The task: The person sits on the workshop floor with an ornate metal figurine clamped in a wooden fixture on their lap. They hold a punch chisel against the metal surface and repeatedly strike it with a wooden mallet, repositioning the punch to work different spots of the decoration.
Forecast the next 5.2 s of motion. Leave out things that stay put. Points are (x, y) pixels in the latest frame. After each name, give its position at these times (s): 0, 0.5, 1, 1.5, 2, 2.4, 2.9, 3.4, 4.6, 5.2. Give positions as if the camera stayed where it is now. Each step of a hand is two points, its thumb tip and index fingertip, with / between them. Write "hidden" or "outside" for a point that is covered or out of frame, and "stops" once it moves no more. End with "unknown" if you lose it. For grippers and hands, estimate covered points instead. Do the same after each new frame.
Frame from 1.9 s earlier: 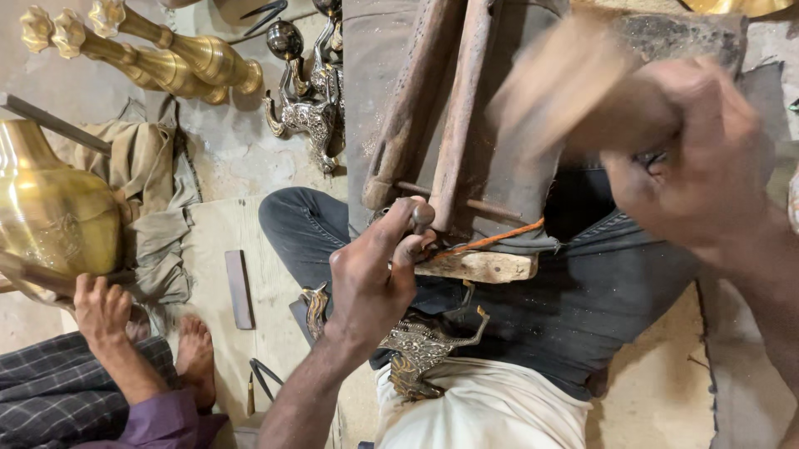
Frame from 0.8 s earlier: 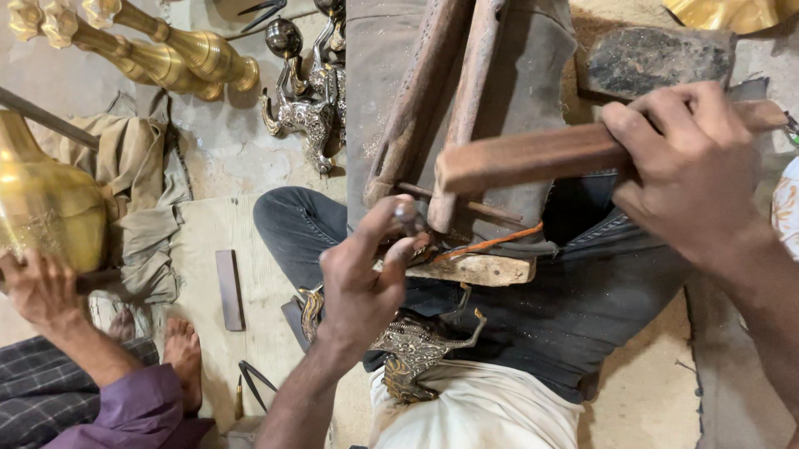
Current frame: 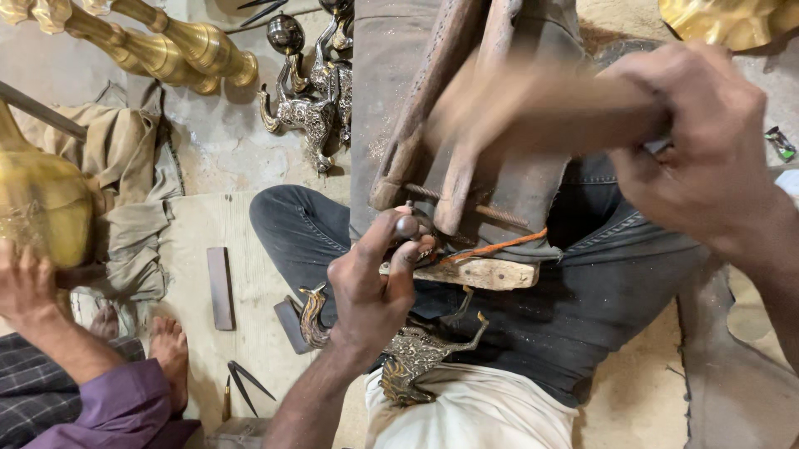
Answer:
wooden mallet stick: (581, 110) (574, 109) (551, 151) (561, 165) (560, 177) (588, 118) (528, 179) (487, 205) (522, 169) (521, 190)
metal punch chisel: (407, 229) (408, 235) (411, 235) (406, 254) (397, 252) (393, 258) (384, 261) hidden (394, 271) (375, 271)
left hand: (408, 240)/(397, 206) (409, 249)/(396, 214) (414, 251)/(403, 216) (413, 258)/(403, 224) (404, 263)/(392, 231) (399, 270)/(384, 238) (398, 271)/(374, 242) (395, 277)/(376, 254) (401, 282)/(383, 255) (387, 283)/(363, 248)
right hand: (619, 111)/(604, 83) (606, 147)/(588, 117) (593, 142)/(591, 103) (604, 159)/(586, 131) (600, 177)/(571, 146) (603, 174)/(572, 146) (577, 174)/(549, 142) (545, 188)/(515, 152) (554, 192)/(532, 149) (571, 196)/(536, 157)

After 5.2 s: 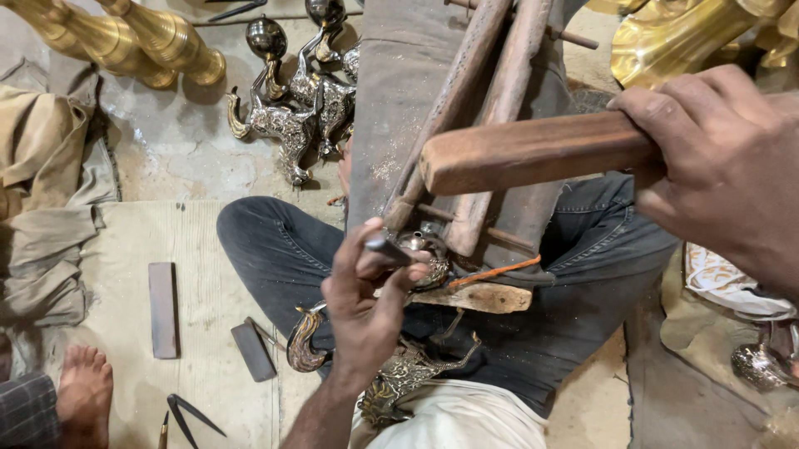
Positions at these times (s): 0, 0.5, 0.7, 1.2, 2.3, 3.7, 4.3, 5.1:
wooden mallet stick: (587, 142) (546, 160) (537, 145) (535, 140) (545, 132) (612, 123) (482, 147) (468, 183)
metal punch chisel: (392, 251) (399, 263) (404, 254) (403, 258) (418, 245) (433, 249) (307, 287) (344, 387)
ornate metal horse figurine with ball: (402, 372) (402, 372) (402, 372) (402, 372) (402, 372) (402, 372) (402, 372) (404, 406)
left hand: (405, 267)/(379, 220) (408, 271)/(390, 228) (411, 270)/(393, 229) (411, 271)/(392, 233) (424, 266)/(407, 220) (437, 274)/(417, 228) (332, 315)/(321, 273) (378, 407)/(374, 378)
right hand: (646, 148)/(621, 94) (604, 141)/(586, 101) (595, 140)/(579, 78) (591, 131)/(570, 90) (605, 129)/(595, 57) (657, 150)/(630, 97) (506, 184)/(491, 136) (485, 223)/(493, 184)

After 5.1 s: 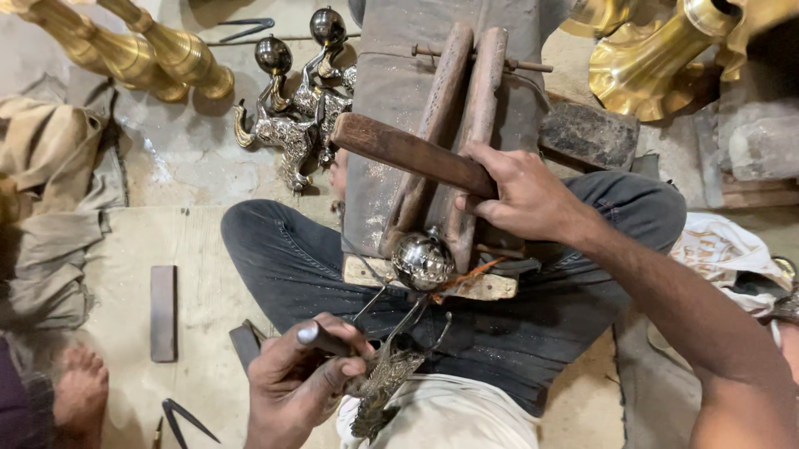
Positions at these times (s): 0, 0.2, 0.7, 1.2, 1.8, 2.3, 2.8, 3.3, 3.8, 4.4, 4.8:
wooden mallet stick: (443, 165) (444, 168) (525, 177) (526, 156) (500, 140) (481, 150) (485, 155) (492, 159) (489, 150) (490, 149) (495, 171)
metal punch chisel: (328, 342) (323, 339) (362, 230) (382, 247) (373, 258) (375, 254) (377, 250) (379, 247) (378, 246) (378, 250) (379, 263)
ornate metal horse figurine with ball: (387, 372) (381, 368) (358, 374) stops
left hand: (360, 361)/(356, 334) (347, 362)/(344, 336) (378, 265)/(376, 220) (391, 272)/(391, 221) (381, 283)/(377, 235) (383, 282)/(377, 231) (386, 278)/(382, 226) (388, 278)/(386, 224) (386, 276)/(384, 223) (386, 280)/(387, 226) (387, 289)/(393, 240)
right hand: (459, 200)/(465, 165) (454, 207)/(457, 165) (563, 196)/(533, 150) (565, 164)/(543, 123) (539, 156)/(510, 106) (518, 156)/(499, 117) (524, 166)/(497, 127) (538, 166)/(513, 128) (540, 166)/(518, 123) (538, 175)/(515, 128) (544, 175)/(507, 136)

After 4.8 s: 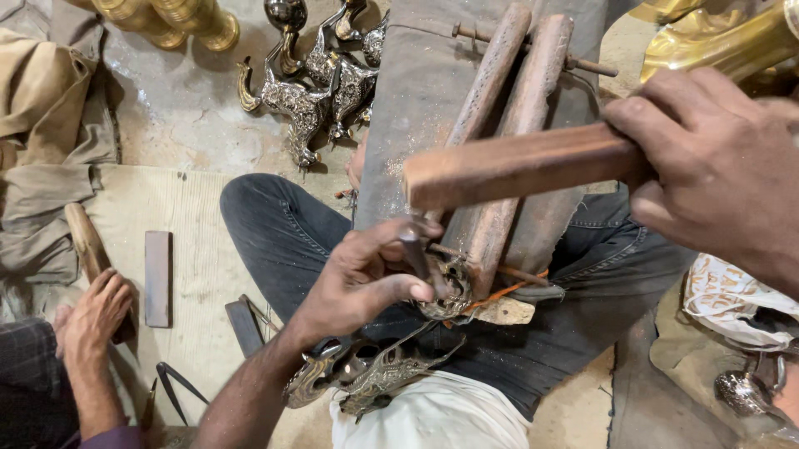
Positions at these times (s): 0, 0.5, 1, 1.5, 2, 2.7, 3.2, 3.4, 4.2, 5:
wooden mallet stick: (581, 156) (596, 159) (591, 162) (590, 154) (594, 155) (595, 196) (607, 204) (613, 198) (612, 181) (630, 153)
metal punch chisel: (418, 257) (431, 267) (432, 254) (432, 251) (433, 250) (437, 266) (444, 286) (445, 280) (445, 267) (443, 270)
left hand: (426, 291)/(438, 231) (436, 294)/(455, 245) (433, 290)/(443, 225) (434, 285)/(444, 220) (435, 288)/(445, 221) (435, 299)/(451, 240) (426, 292)/(453, 266) (436, 294)/(459, 260) (438, 286)/(453, 241) (437, 297)/(448, 245)
right hand: (647, 168)/(611, 111) (639, 168)/(645, 114) (637, 177)/(641, 124) (632, 177)/(629, 124) (642, 188)/(635, 130) (666, 211)/(636, 147) (664, 202)/(653, 148) (672, 208)/(677, 139) (667, 190)/(665, 141) (655, 201)/(659, 142)

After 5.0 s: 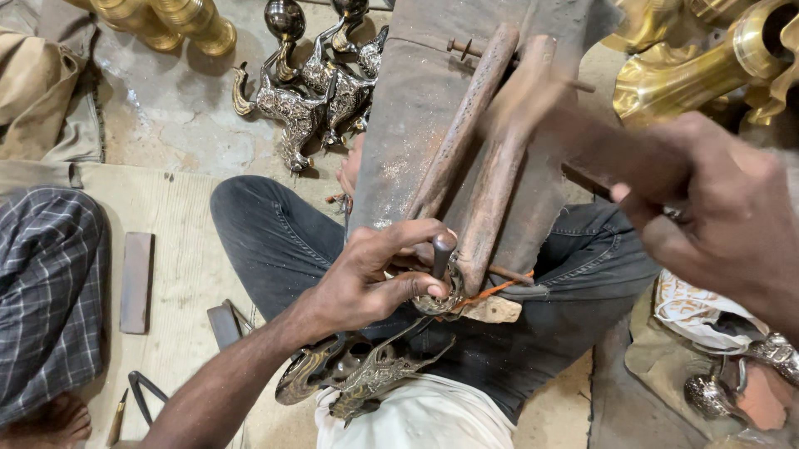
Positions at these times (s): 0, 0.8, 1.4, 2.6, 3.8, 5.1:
wooden mallet stick: (612, 150) (602, 166) (614, 202) (608, 399) (700, 218) (748, 146)
metal punch chisel: (441, 257) (442, 259) (444, 266) (421, 283) hidden (447, 284)
left hand: (434, 284)/(446, 232) (435, 291)/(444, 237) (437, 296)/(451, 240) (444, 306)/(416, 252) (450, 294)/(445, 262) (460, 293)/(448, 259)
right hand: (634, 194)/(637, 138) (640, 205)/(653, 156) (653, 212)/(645, 161) (762, 390)/(715, 419) (686, 206)/(669, 153) (713, 158)/(718, 100)

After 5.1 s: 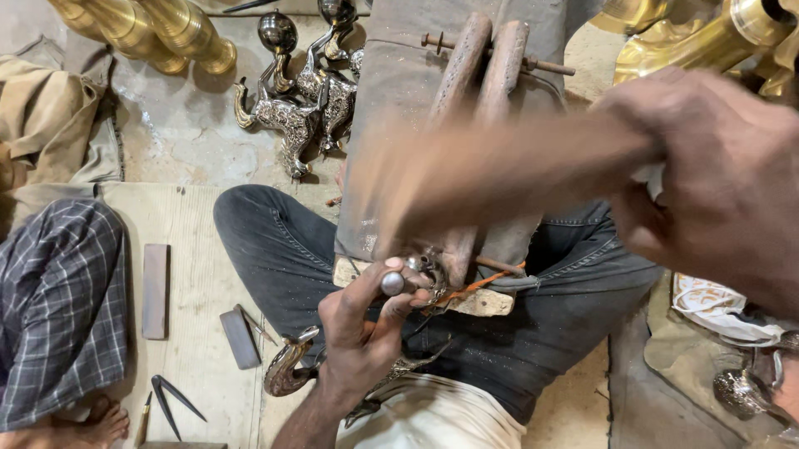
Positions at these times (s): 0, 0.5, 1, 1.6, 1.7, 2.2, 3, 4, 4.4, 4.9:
wooden mallet stick: (562, 156) (552, 181) (567, 175) (564, 282) (550, 280) (560, 350) (560, 350) (598, 220) (591, 200) (593, 232)
metal punch chisel: (397, 284) (401, 287) (409, 288) (244, 290) (250, 296) (326, 377) outside (439, 270) (445, 274) (440, 269)
ornate metal horse figurine with ball: (385, 372) (385, 372) (385, 372) (385, 372) (385, 372) (355, 426) (371, 407) (386, 413) stops
left hand: (414, 293)/(392, 262) (415, 296)/(400, 266) (416, 297)/(409, 265) (263, 303)/(273, 292) (258, 309)/(280, 311) (326, 413)/(351, 398) outside/(437, 441) (432, 298)/(440, 251) (410, 310)/(437, 252) (435, 289)/(445, 235)
right hand: (620, 158)/(601, 109) (610, 165)/(594, 120) (624, 188)/(611, 129) (562, 293)/(587, 259) (541, 314)/(557, 290) outside/(367, 360) (422, 405)/(418, 360) (610, 248)/(627, 210) (610, 216)/(622, 188) (636, 236)/(622, 205)

